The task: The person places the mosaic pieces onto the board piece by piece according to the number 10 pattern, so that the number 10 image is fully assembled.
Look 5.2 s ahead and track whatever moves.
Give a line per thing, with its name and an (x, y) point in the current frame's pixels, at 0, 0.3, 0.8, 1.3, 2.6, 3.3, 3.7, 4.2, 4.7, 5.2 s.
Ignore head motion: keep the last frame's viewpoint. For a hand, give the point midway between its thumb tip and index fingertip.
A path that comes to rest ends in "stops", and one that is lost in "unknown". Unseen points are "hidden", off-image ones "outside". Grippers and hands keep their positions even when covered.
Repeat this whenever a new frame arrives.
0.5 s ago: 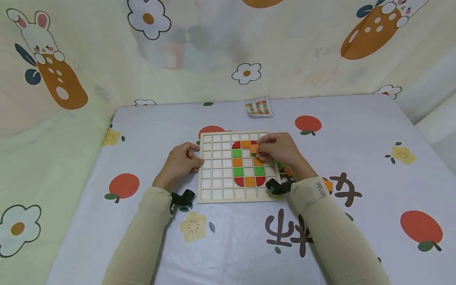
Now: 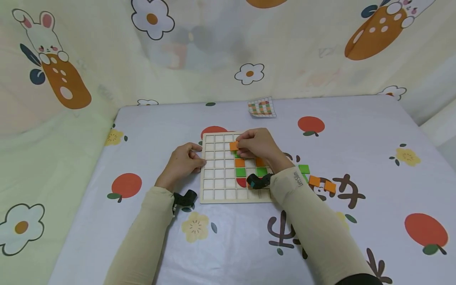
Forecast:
orange square mosaic tile: (234, 146) (220, 145) (212, 145) stops
green square mosaic tile: (285, 164) (285, 164) (285, 164) (285, 164) (284, 165) (285, 169) (285, 168) (273, 157) (256, 150) (237, 146)
right hand: (243, 143) (230, 141) (221, 142) (220, 143) (292, 163) (296, 169) (293, 167) (281, 154) (264, 146) (247, 143)

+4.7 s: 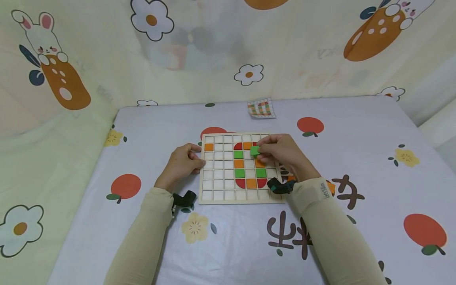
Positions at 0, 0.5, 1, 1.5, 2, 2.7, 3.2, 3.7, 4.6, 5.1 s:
green square mosaic tile: (255, 150) (237, 147) (224, 147) (219, 146) stops
orange square mosaic tile: (331, 188) (331, 188) (331, 188) (331, 188) (331, 188) (331, 188) (331, 188) (331, 188) (326, 189) (295, 175)
right hand: (263, 146) (246, 144) (233, 143) (229, 143) (229, 143) (263, 144) (304, 157) (334, 173) (331, 187) (303, 172)

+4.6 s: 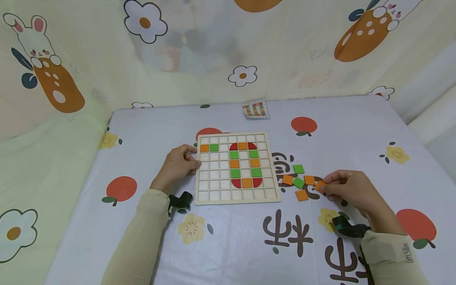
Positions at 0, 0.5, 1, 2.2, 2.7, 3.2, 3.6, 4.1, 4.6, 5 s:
orange square mosaic tile: (320, 187) (289, 173) (246, 161) (215, 155) stops
right hand: (324, 185) (298, 171) (257, 158) (224, 150) (223, 151) (227, 148) (261, 149) (300, 162) (302, 170) (302, 171)

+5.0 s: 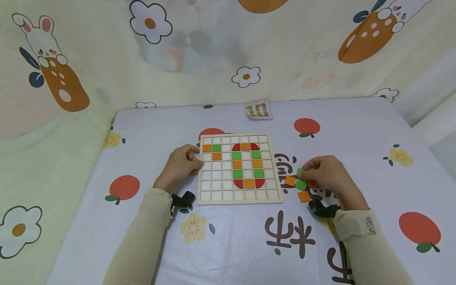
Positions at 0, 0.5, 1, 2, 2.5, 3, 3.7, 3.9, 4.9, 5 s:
green square mosaic tile: (301, 173) (301, 173) (292, 169) (253, 164) (236, 163) (222, 163) (218, 164) stops
right hand: (305, 172) (304, 172) (300, 166) (262, 160) (245, 159) (232, 158) (227, 160) (227, 161) (237, 157) (246, 157)

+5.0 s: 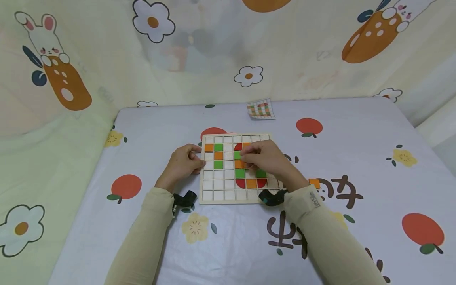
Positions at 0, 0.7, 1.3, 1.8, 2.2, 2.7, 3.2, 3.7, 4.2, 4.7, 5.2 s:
orange square mosaic tile: hidden (292, 180) (289, 181) (274, 174) (258, 173) (238, 173) (227, 172) (220, 172) stops
right hand: (248, 157) (294, 177) (293, 180) (281, 170) (267, 170) (248, 170) (236, 168) (230, 168) (229, 169) (229, 169) (265, 167)

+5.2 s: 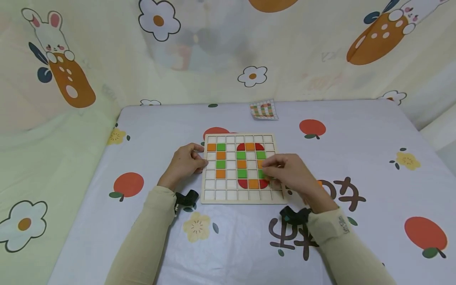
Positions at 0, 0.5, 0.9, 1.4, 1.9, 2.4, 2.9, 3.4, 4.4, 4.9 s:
green square mosaic tile: (304, 189) (304, 189) (304, 188) (300, 191) (287, 188) (266, 184) (245, 182) (230, 182) (222, 183) (220, 184)
right hand: (268, 168) (310, 187) (310, 187) (305, 188) (293, 182) (275, 179) (254, 179) (239, 178) (231, 179) (232, 179)

